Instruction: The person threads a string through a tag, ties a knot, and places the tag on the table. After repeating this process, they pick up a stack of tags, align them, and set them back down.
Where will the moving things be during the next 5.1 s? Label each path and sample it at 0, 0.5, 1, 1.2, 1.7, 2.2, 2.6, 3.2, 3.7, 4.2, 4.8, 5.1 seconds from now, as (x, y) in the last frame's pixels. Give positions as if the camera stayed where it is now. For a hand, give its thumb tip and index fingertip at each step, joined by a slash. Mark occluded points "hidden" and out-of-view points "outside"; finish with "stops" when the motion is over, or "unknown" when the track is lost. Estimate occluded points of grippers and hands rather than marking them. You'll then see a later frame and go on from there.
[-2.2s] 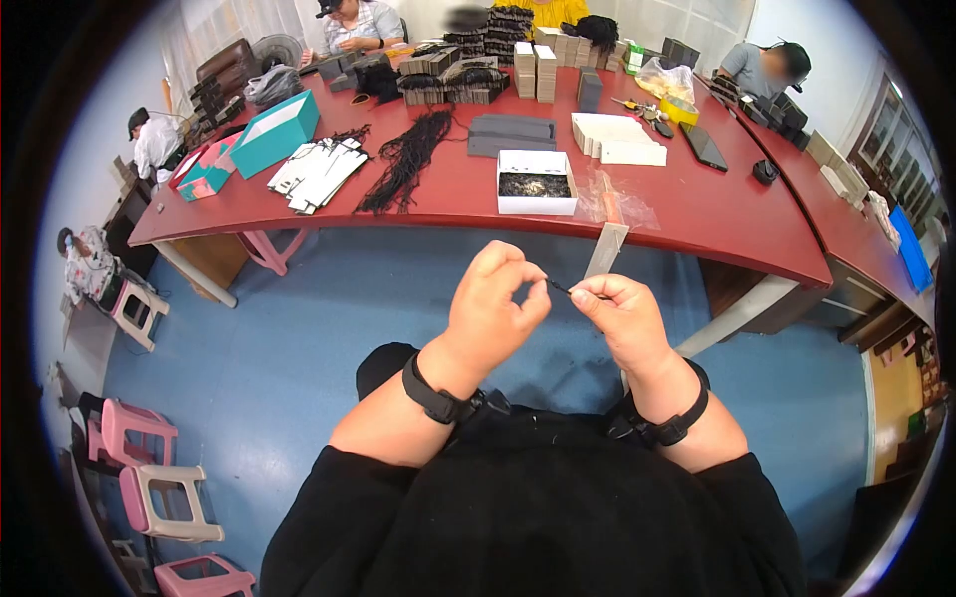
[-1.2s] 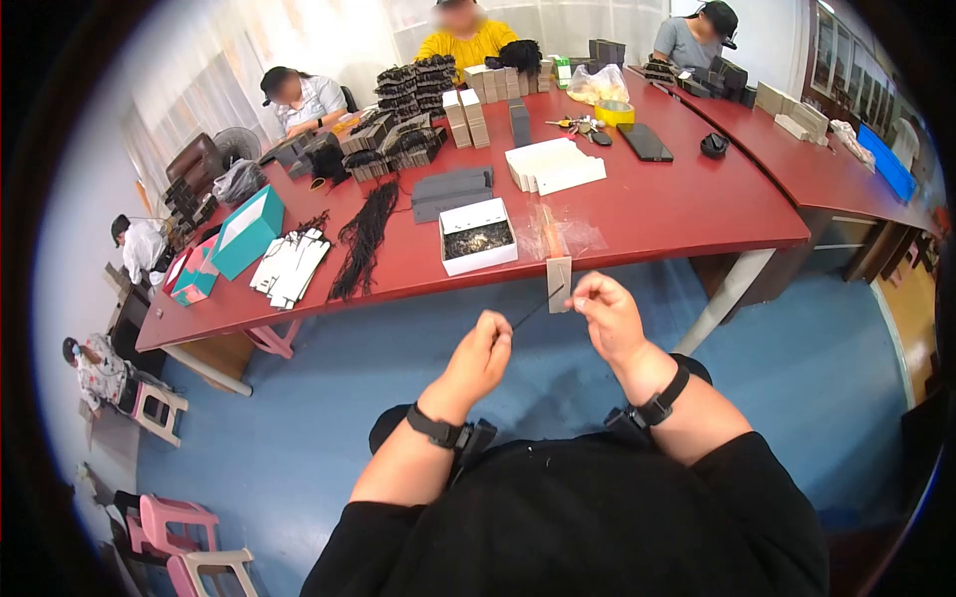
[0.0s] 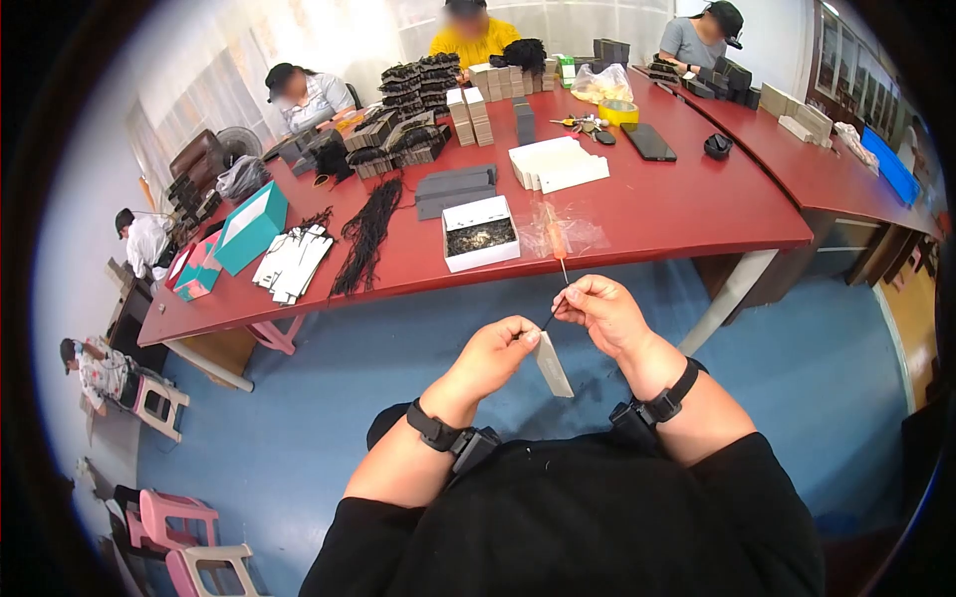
white paper tag: (553, 366) (548, 351) (543, 384) (517, 359) (508, 349) (422, 336) hidden hidden hidden hidden hidden hidden
black string: (553, 313) (554, 312) (557, 355) (542, 337) (542, 324) hidden hidden hidden hidden hidden hidden hidden
white paper tag: hidden hidden hidden hidden hidden hidden hidden (566, 178) (570, 189) (580, 166) (636, 239) (628, 272)
black paper tag: hidden hidden hidden hidden hidden hidden hidden (458, 206) (456, 211) (447, 210) (590, 300) (596, 301)
left hand: (536, 335)/(539, 343) (547, 320)/(548, 314) (533, 355)/(538, 336) (536, 364)/(529, 330) (526, 369)/(514, 342) (423, 356)/(427, 322) (341, 234)/(331, 220) (423, 226)/(424, 206) (419, 228)/(422, 213) (414, 229)/(413, 214) (548, 290)/(549, 277) (567, 285)/(568, 274)
right hand: (572, 289)/(568, 297) (582, 300)/(567, 298) (545, 357)/(538, 354) (539, 334)/(526, 340) (591, 285)/(584, 290) (586, 280)/(575, 266) (616, 158)/(613, 153) (600, 193)/(576, 170) (599, 195)/(584, 180) (603, 189)/(605, 170) (635, 269)/(647, 246) (628, 299)/(639, 273)

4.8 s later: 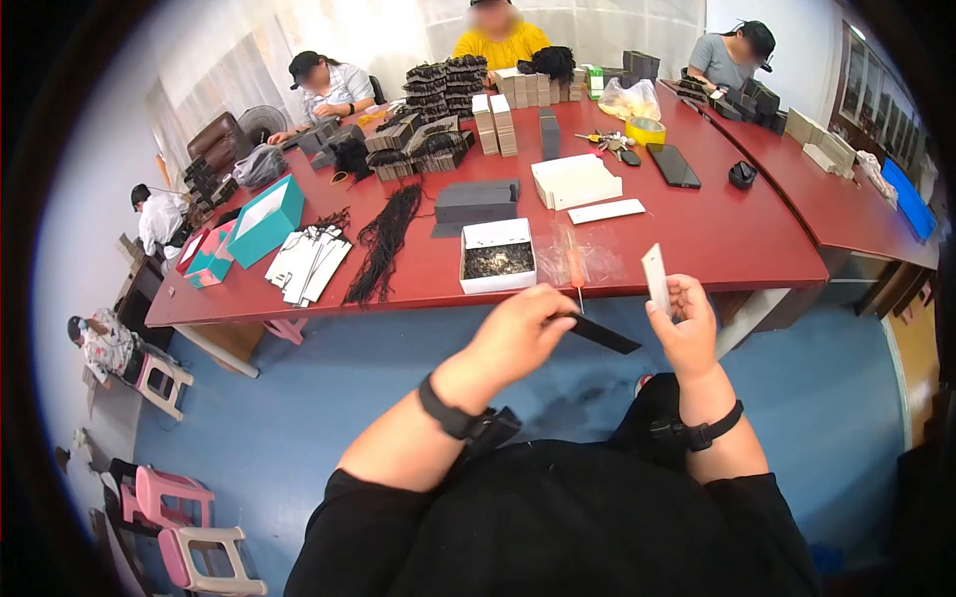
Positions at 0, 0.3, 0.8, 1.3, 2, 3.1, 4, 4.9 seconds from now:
white paper tag: (656, 279) (643, 312) (599, 333) (590, 331) (569, 319) stops
black paper tag: (603, 334) (609, 334) (587, 335) (564, 314) hidden hidden hidden hidden
left hand: (563, 323)/(565, 310) (582, 316)/(584, 306) (575, 316)/(583, 303) (550, 314)/(550, 302) (388, 266)/(374, 266) (419, 175)/(410, 166) (505, 269)/(499, 259) (482, 239)/(479, 238)
right hand: (651, 305)/(665, 282) (640, 334)/(654, 309) (601, 347)/(617, 326) (589, 342)/(608, 322) (637, 346)/(641, 337) (669, 317)/(653, 287) (595, 352)/(595, 353) (595, 338)/(596, 341)

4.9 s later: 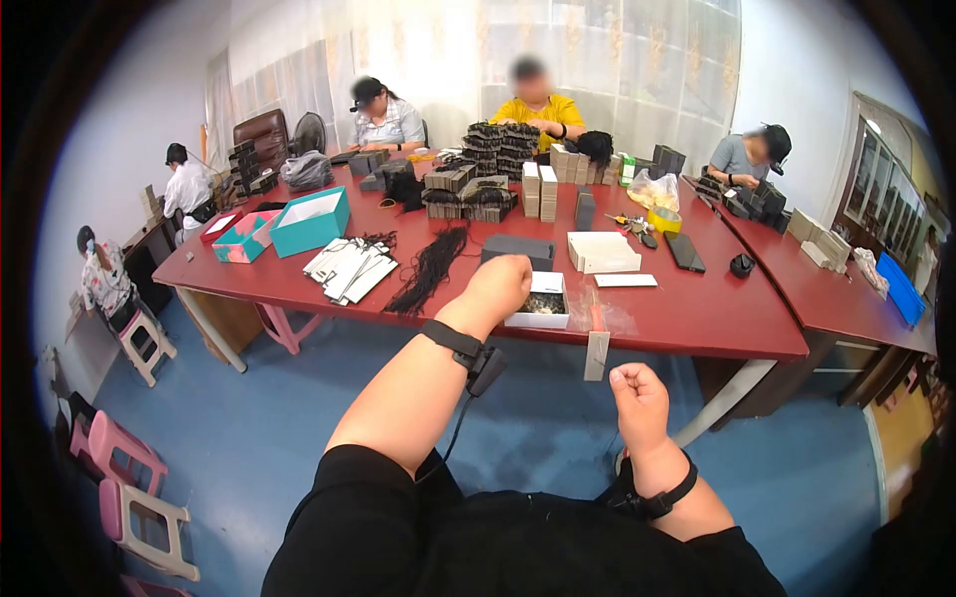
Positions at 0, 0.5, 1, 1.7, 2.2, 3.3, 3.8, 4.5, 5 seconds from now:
black string: hidden (569, 408) (568, 367) (599, 395) (566, 441) (556, 395) (562, 393) (557, 388) (575, 377)
left hand: (528, 281)/(525, 280) (562, 362)/(557, 354) (563, 371)/(555, 369) (537, 398)/(538, 401) (571, 414)/(576, 410) (551, 399)/(552, 390) (555, 404)/(557, 388) (563, 369)/(559, 367) (567, 381)/(565, 378)
right hand: (614, 372)/(614, 376) (582, 375)/(588, 377) (570, 374)/(574, 367) (684, 344)/(677, 345) (576, 384)/(570, 389) (565, 403)/(565, 398) (570, 398)/(574, 394) (570, 368)/(558, 364) (579, 378)/(581, 380)

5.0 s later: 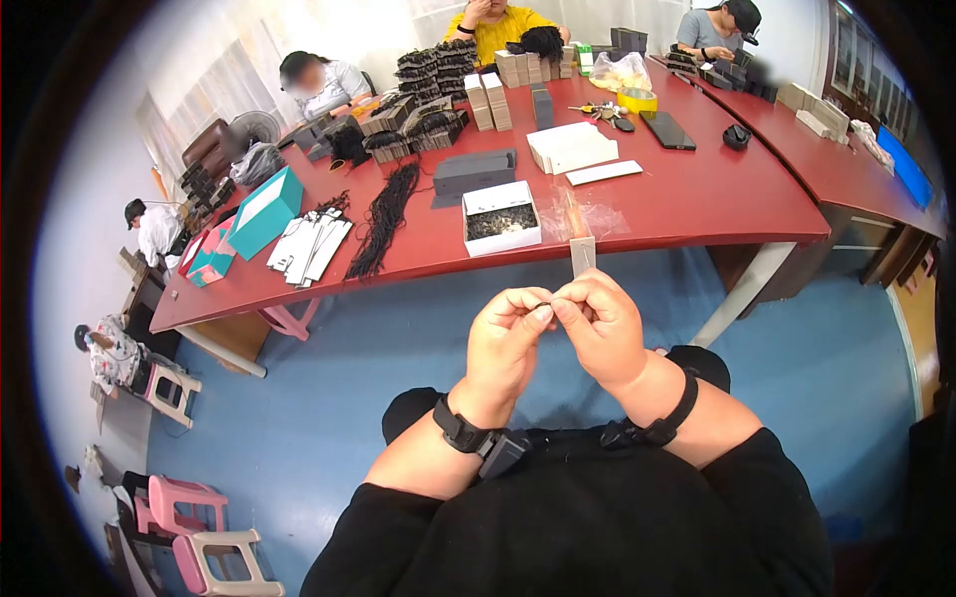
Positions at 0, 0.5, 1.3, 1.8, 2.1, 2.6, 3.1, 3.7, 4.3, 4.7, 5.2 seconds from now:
white paper tag: (583, 258) (583, 258) (583, 258) (583, 258) (583, 258) (583, 258) (583, 258) (583, 258) (583, 258) (582, 266) (564, 340)
black string: (551, 304) (560, 368) (574, 331) (566, 329) (560, 328) (560, 330) (549, 325) (563, 273) (562, 273) (549, 278) (574, 296)
left hand: (543, 312)/(540, 308) (552, 366)/(553, 364) (550, 331)/(544, 319) (548, 338)/(540, 325) (546, 344)/(542, 331) (548, 341)/(542, 329) (534, 327)/(532, 330) (520, 273)/(518, 276) (521, 271)/(520, 276) (510, 297)/(507, 296) (551, 334)/(549, 323)
right hand: (556, 305)/(559, 306) (569, 371)/(572, 364) (567, 322)/(565, 321) (565, 324)/(562, 328) (563, 324)/(562, 328) (563, 330)/(562, 333) (563, 326)/(563, 329) (595, 268)/(595, 269) (594, 265)/(593, 268) (591, 271)/(595, 269) (573, 342)/(573, 332)

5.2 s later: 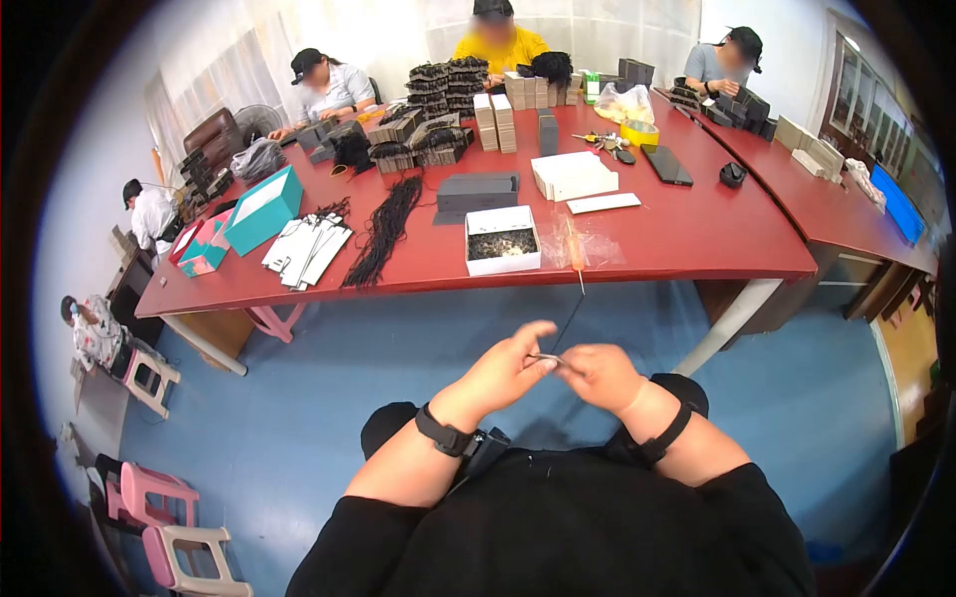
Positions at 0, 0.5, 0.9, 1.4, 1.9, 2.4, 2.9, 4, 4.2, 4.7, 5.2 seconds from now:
white paper tag: (556, 363) (548, 381) (560, 374) (533, 408) (550, 387) (563, 387) (309, 240) hidden hidden hidden hidden
black string: (569, 321) (558, 333) (571, 342) (566, 360) (577, 352) (593, 350) hidden hidden hidden hidden hidden
white paper tag: hidden hidden hidden hidden hidden hidden hidden (585, 203) (589, 194) (641, 295) (612, 312)
black paper tag: hidden hidden hidden hidden hidden hidden hidden (417, 218) (461, 238) (605, 302) (583, 308)
left hand: (545, 357)/(544, 345) (546, 355)/(545, 355) (560, 350)/(562, 346) (548, 365)/(562, 340) (559, 397)/(564, 380) (549, 401)/(551, 395) (307, 231)/(301, 236) (399, 236)/(394, 230) (429, 276)/(430, 261) (587, 303)/(586, 284) (568, 308)/(567, 279)
right hand: (565, 365)/(565, 356) (585, 302)/(580, 308) (608, 329)/(596, 321) (551, 373)/(542, 359) (589, 326)/(579, 331) (619, 297)/(617, 307) (608, 231)/(605, 225) (609, 214)/(600, 198) (611, 202)/(606, 183) (645, 305)/(653, 277) (617, 323)/(626, 295)

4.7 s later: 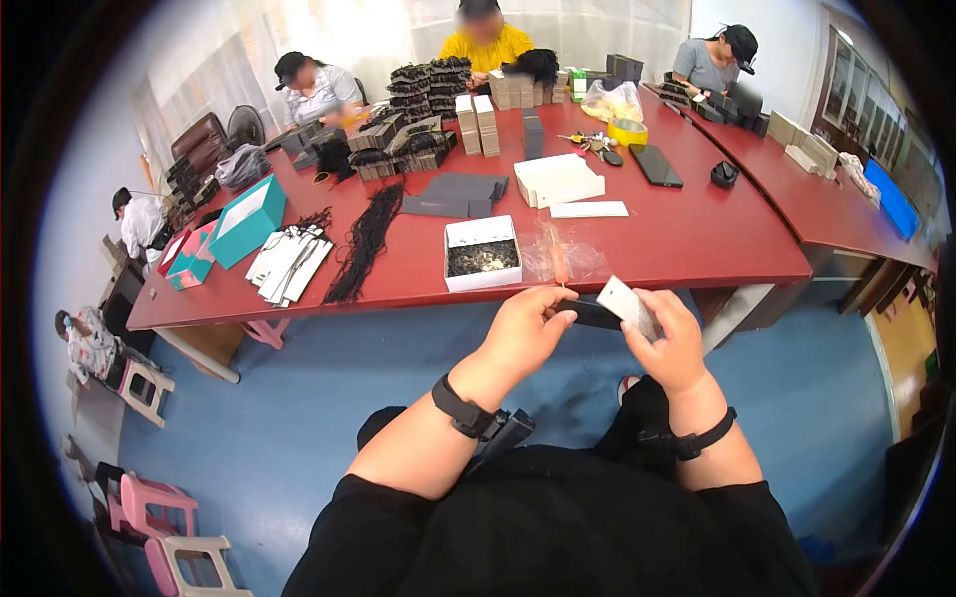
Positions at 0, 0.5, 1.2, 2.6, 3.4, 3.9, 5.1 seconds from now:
white paper tag: (627, 306) (598, 324) (562, 301) stops
black paper tag: (590, 313) (568, 319) (565, 314) hidden hidden hidden hidden
black string: hidden hidden hidden (517, 370) (567, 403) (578, 413) (551, 381)
left hand: (570, 318)/(569, 298) (550, 324)/(549, 293) (457, 353)/(449, 347) (492, 378)/(493, 370) (468, 268)/(463, 259) (469, 247)/(466, 242) (536, 338)/(519, 327)
right hand: (630, 321)/(639, 292) (601, 339)/(611, 310) (569, 350)/(585, 321) (541, 369)/(531, 366) (576, 341)/(575, 344) (573, 336)/(576, 340) (545, 331)/(543, 320)

